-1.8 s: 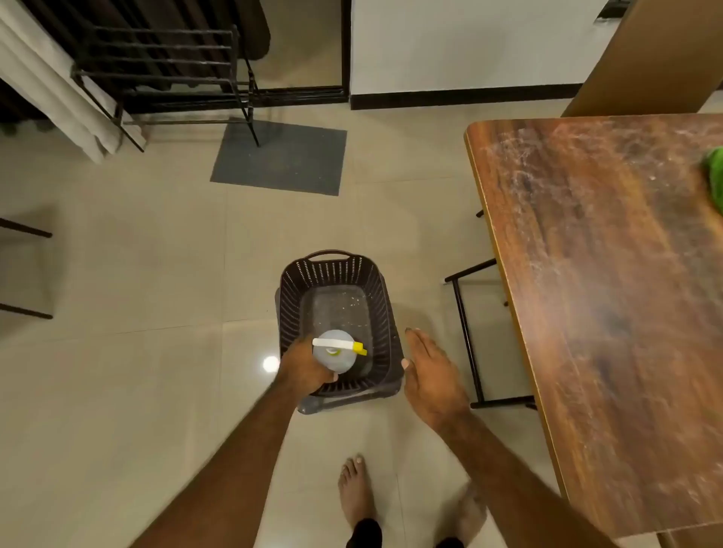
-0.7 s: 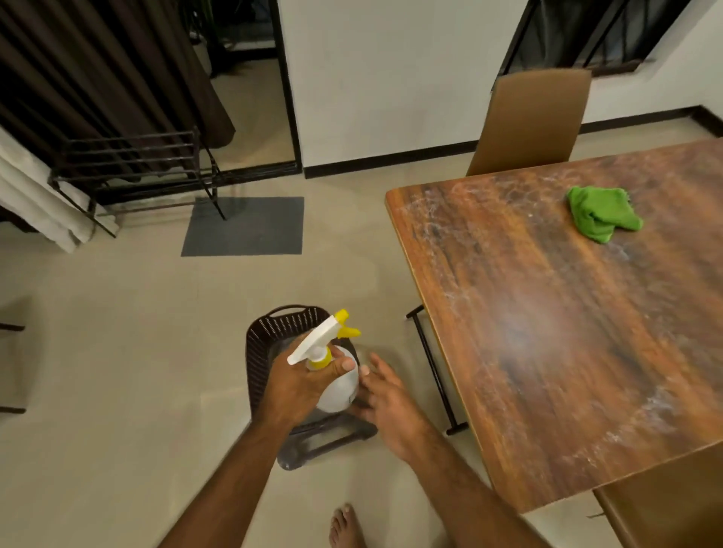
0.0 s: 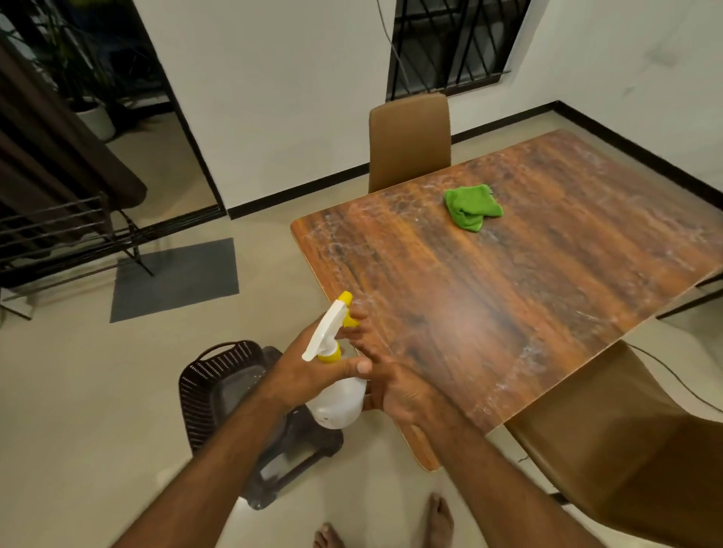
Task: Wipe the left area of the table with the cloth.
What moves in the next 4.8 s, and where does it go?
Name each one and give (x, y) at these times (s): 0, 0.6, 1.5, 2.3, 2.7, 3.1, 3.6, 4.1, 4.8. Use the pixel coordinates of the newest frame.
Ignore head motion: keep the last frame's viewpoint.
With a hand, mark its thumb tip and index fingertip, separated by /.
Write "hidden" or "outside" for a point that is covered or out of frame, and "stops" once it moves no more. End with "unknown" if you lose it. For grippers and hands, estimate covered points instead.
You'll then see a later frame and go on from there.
white spray bottle with yellow nozzle: (333, 376) (427, 291) (456, 223) (448, 221) (446, 237) (444, 295) (425, 419) (408, 477) (418, 508)
green cloth: (471, 206) (471, 206) (468, 210) (456, 206) (468, 241) (472, 278) (481, 357) (463, 426) (481, 400)
left hand: (372, 365)/(361, 316) (451, 273)/(445, 250) (470, 211)/(460, 199) (462, 204)/(450, 195) (460, 217)/(442, 204) (461, 270)/(444, 254) (438, 384)/(421, 363) (424, 449)/(406, 424) (434, 495)/(426, 459)
right hand: (346, 368)/(338, 334) (455, 293)/(450, 285) (475, 207)/(468, 194) (469, 201)/(465, 184) (478, 211)/(492, 196) (497, 256)/(498, 237) (508, 348)/(489, 311) (467, 490)/(441, 432) (505, 407)/(484, 380)

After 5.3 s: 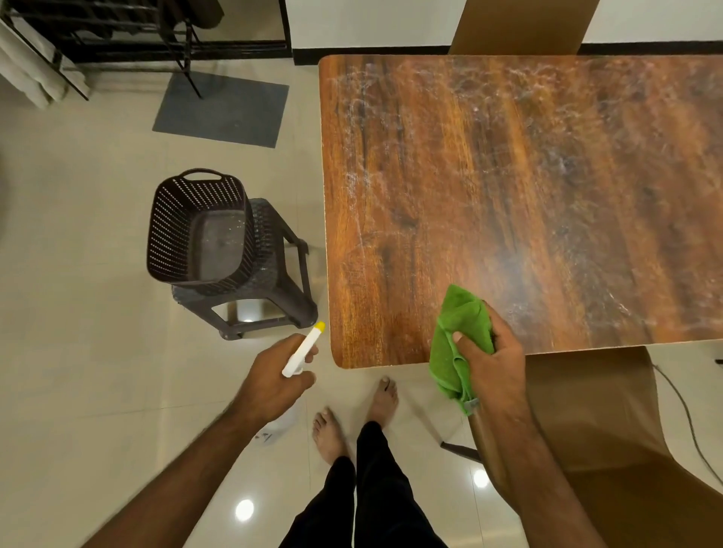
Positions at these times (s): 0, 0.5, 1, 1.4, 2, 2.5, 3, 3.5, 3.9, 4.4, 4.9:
white spray bottle with yellow nozzle: (289, 382) (285, 373) (282, 355) (280, 348) (288, 323) (288, 291) (285, 275) (287, 262) (291, 253) (281, 245) (285, 246)
green cloth: (461, 345) (399, 329) (380, 343) (379, 334) (378, 331) (372, 299) (367, 251) (366, 244) (376, 255) (371, 235) (364, 216)
left hand: (313, 379)/(316, 355) (308, 371)/(313, 345) (307, 350)/(311, 325) (304, 343)/(307, 321) (307, 319)/(311, 305) (307, 289)/(311, 269) (307, 270)/(307, 250) (303, 261)/(308, 244) (312, 248)/(313, 230) (302, 240)/(303, 220) (307, 240)/(308, 222)
right hand: (453, 334)/(465, 304) (379, 345)/(367, 306) (373, 362)/(337, 335) (373, 349)/(343, 312) (359, 355)/(342, 307) (356, 323)/(331, 285) (346, 268)/(337, 223) (343, 265)/(337, 220) (358, 270)/(338, 238) (356, 251)/(337, 205) (352, 234)/(331, 189)

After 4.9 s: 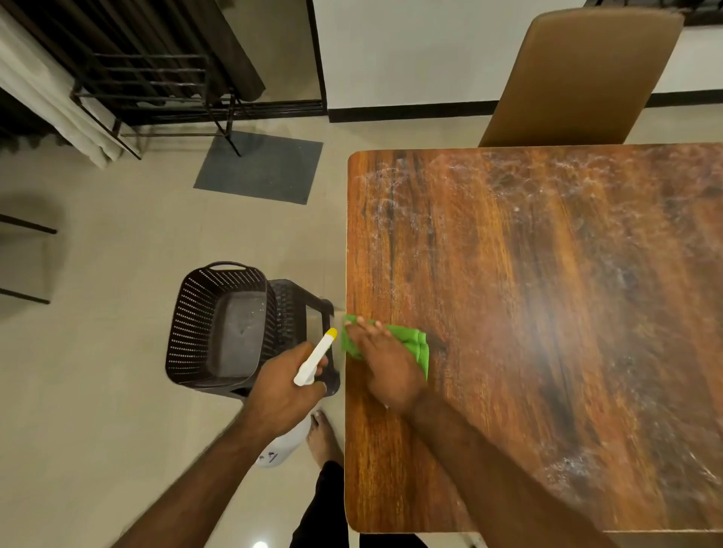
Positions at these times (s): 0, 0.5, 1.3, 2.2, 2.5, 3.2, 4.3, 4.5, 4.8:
white spray bottle with yellow nozzle: (297, 395) (284, 379) (277, 342) (295, 317) (305, 309) (295, 284) (301, 238) stops
green cloth: (387, 343) (384, 317) (377, 286) (388, 316) (394, 308) (385, 258) (374, 257) (406, 221) (394, 215)
left hand: (322, 385)/(324, 365) (308, 370)/(311, 351) (300, 336)/(304, 316) (315, 312)/(321, 293) (322, 301)/(330, 288) (318, 274)/(322, 260) (318, 233)/(324, 221) stops
right hand: (374, 360)/(353, 313) (368, 326)/(349, 287) (363, 296)/(347, 259) (374, 332)/(354, 294) (371, 324)/(365, 280) (369, 267)/(360, 230) (354, 275)/(344, 234) (389, 218)/(393, 195) (372, 219)/(376, 186)

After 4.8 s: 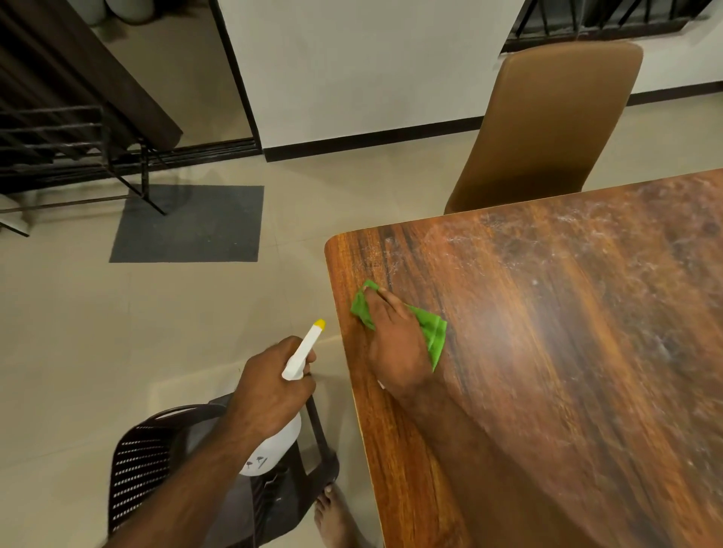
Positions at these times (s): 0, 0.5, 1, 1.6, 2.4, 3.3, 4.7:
white spray bottle with yellow nozzle: (282, 398) (285, 378) (277, 370) (276, 380) (291, 393) (308, 427) (347, 525)
green cloth: (401, 321) (378, 293) (367, 272) (393, 261) (391, 321) (415, 374) (454, 424)
left hand: (307, 381)/(313, 364) (307, 365)/(313, 345) (299, 356)/(304, 337) (301, 363)/(305, 345) (314, 376)/(321, 355) (334, 404)/(339, 386) (368, 492)/(379, 475)
right hand: (373, 329)/(371, 286) (350, 297)/(351, 259) (347, 280)/(338, 238) (369, 258)/(376, 219) (367, 332)/(364, 286) (387, 365)/(391, 315) (437, 425)/(431, 378)

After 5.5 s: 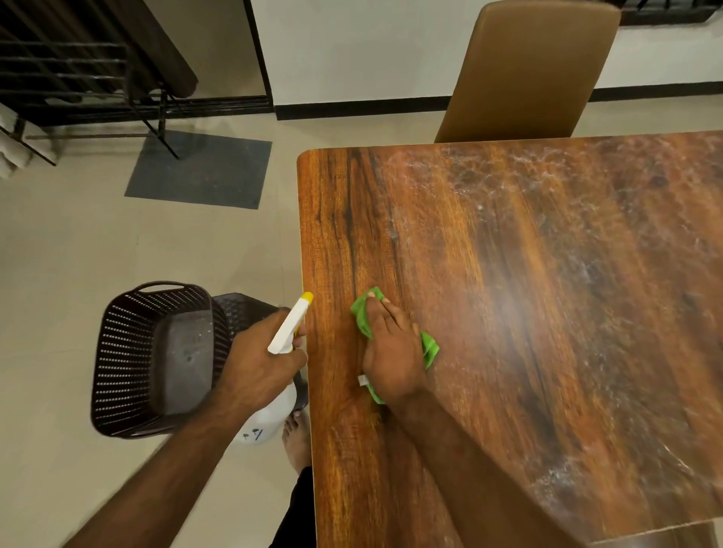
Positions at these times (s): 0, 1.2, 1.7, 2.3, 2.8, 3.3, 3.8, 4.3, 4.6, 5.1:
white spray bottle with yellow nozzle: (275, 371) (261, 430) (259, 488) outside outside outside outside outside outside outside
green cloth: (392, 341) (381, 437) (401, 456) (391, 525) outside outside outside outside outside outside
left hand: (297, 355)/(307, 329) (291, 410)/(295, 388) (297, 467)/(302, 445) (284, 530)/(289, 505) outside outside outside outside outside outside
right hand: (376, 340)/(374, 298) (362, 439)/(353, 390) (386, 451)/(378, 403) (367, 522)/(371, 461) outside outside outside outside/(580, 546) outside/(451, 539) outside/(465, 538)

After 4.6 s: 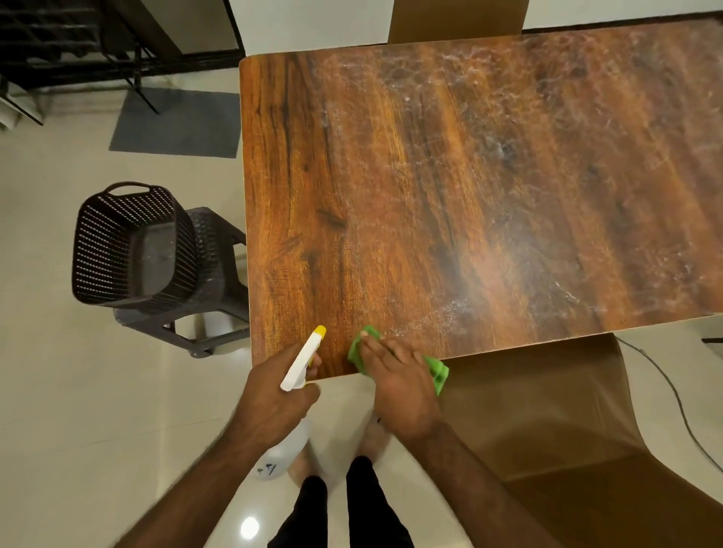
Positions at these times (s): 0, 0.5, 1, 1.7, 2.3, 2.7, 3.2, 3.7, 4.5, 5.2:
white spray bottle with yellow nozzle: (287, 402) (293, 399) (280, 379) (283, 356) (273, 320) (264, 301) (269, 287) (272, 279) (271, 258) (272, 247)
green cloth: (396, 362) (408, 364) (367, 353) (377, 323) (368, 314) (367, 281) (372, 265) (385, 271) (380, 272) (354, 236)
left hand: (314, 389)/(322, 363) (314, 380)/(320, 369) (303, 360)/(310, 347) (308, 336)/(313, 321) (300, 296)/(301, 286) (291, 284)/(295, 267) (295, 275)/(299, 258) (299, 266)/(305, 251) (296, 245)/(303, 233) (296, 235)/(302, 221)
right hand: (383, 388)/(361, 343) (393, 392)/(372, 342) (359, 387)/(325, 344) (366, 353)/(342, 304) (353, 343)/(330, 294) (351, 303)/(338, 253) (357, 279)/(349, 234) (372, 283)/(377, 236) (368, 292)/(356, 239) (335, 259)/(330, 207)

